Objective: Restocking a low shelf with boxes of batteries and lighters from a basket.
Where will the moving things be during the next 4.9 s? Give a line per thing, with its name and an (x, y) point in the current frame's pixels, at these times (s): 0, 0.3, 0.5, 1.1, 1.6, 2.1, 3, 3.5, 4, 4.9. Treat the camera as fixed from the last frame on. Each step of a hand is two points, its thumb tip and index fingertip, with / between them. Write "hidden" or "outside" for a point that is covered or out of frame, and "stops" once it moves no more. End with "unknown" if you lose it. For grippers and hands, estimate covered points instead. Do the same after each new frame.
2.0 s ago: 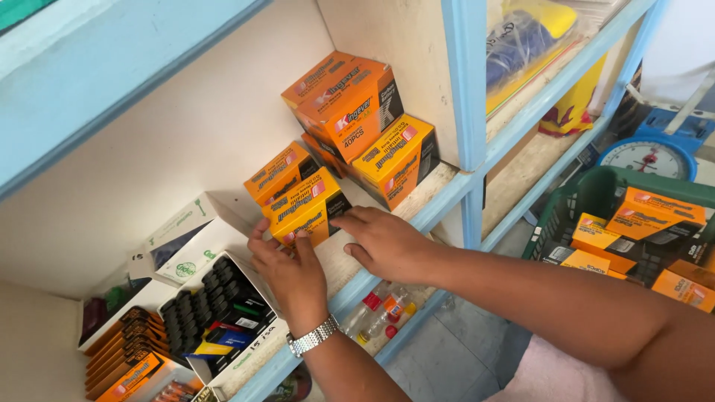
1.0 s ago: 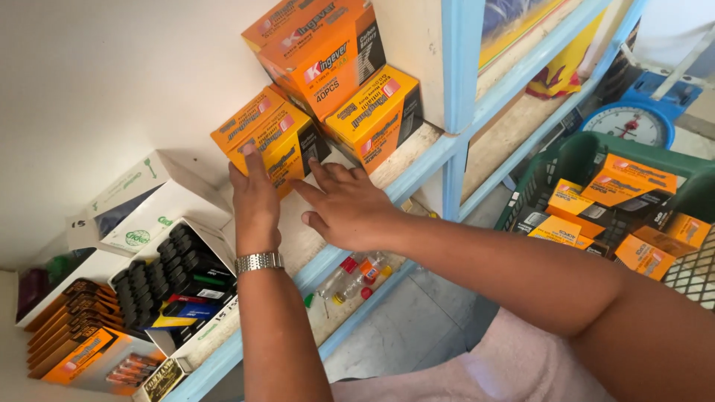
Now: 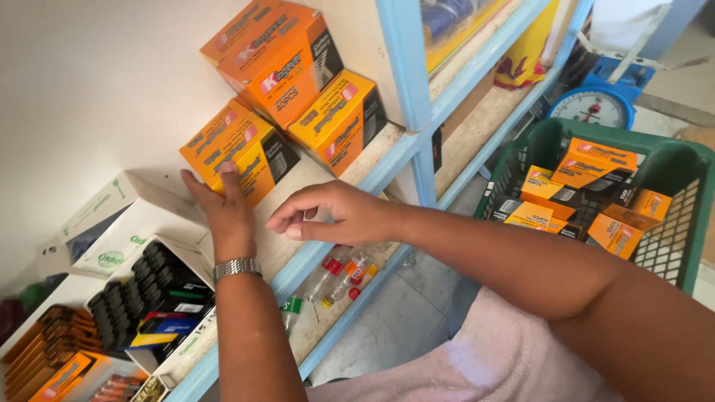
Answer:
yellow-orange and black battery box: (250, 162) (263, 149) stops
yellow-orange and black battery box: (531, 218) (531, 218) (531, 218) (531, 218) (537, 211) (528, 209) (518, 208) (518, 203) (535, 198) (280, 191)
left hand: (224, 165)/(184, 170) (223, 161)/(163, 159) (249, 148)/(181, 136) (487, 207)/(485, 191) (483, 233)/(473, 218) (488, 240)/(473, 218) (502, 223)/(478, 196) (511, 215)/(471, 180) (527, 235)/(523, 160) (286, 231)/(271, 173)
right hand: (293, 239)/(277, 228) (427, 196)/(406, 187) (525, 190)/(508, 180) (549, 215)/(565, 193) (533, 226)/(559, 204) (533, 237)/(555, 202) (538, 225)/(542, 201) (549, 218)/(542, 214) (554, 217)/(541, 202) (328, 227)/(321, 160)

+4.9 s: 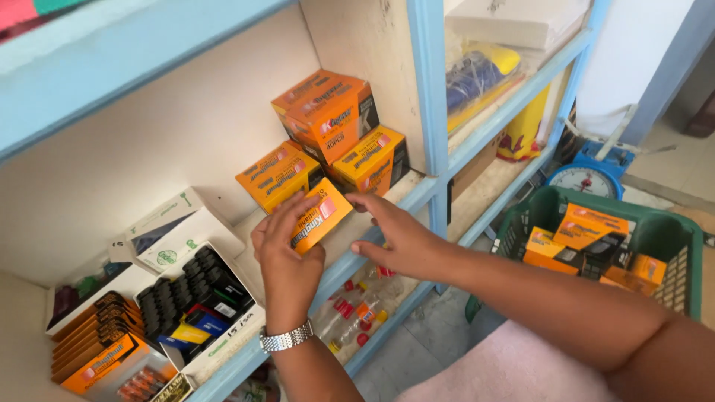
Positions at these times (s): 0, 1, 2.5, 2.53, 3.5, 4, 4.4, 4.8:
yellow-orange and black battery box: (318, 217) (307, 205) (314, 204) stops
orange and black battery box: hidden hidden (571, 320) (572, 323) (571, 322) (561, 267) (555, 265) (544, 245)
left hand: (317, 251)/(315, 201) (301, 234)/(274, 224) (507, 290)/(500, 275) (507, 290)/(500, 275) (509, 284)/(502, 273) (515, 291)/(504, 252) (526, 289)/(505, 240) (526, 265)/(496, 230)
right hand: (353, 250)/(350, 198) (345, 253)/(341, 214) (575, 347)/(564, 302) (574, 347)/(568, 303) (566, 341)/(576, 312) (567, 297)/(558, 255) (554, 282)/(555, 233) (582, 244)/(574, 243)

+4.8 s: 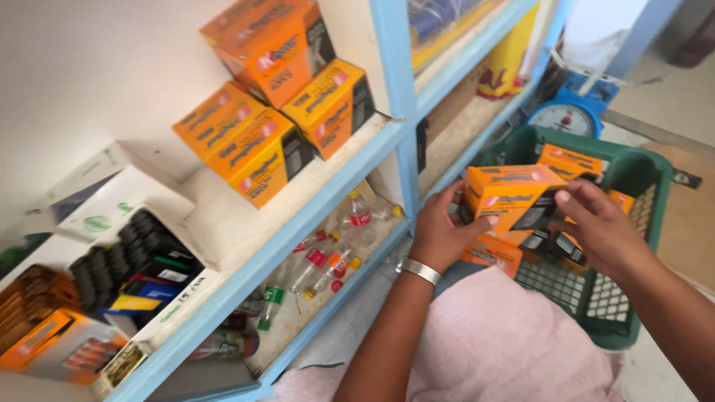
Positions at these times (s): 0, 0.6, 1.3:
orange and black battery box: (513, 201) (410, 154) (258, 196)
left hand: (495, 222)/(467, 183) (384, 208)/(344, 151) (262, 242)/(219, 201)
right hand: (561, 196)/(553, 194) (472, 172)/(466, 135) (303, 189)/(302, 162)

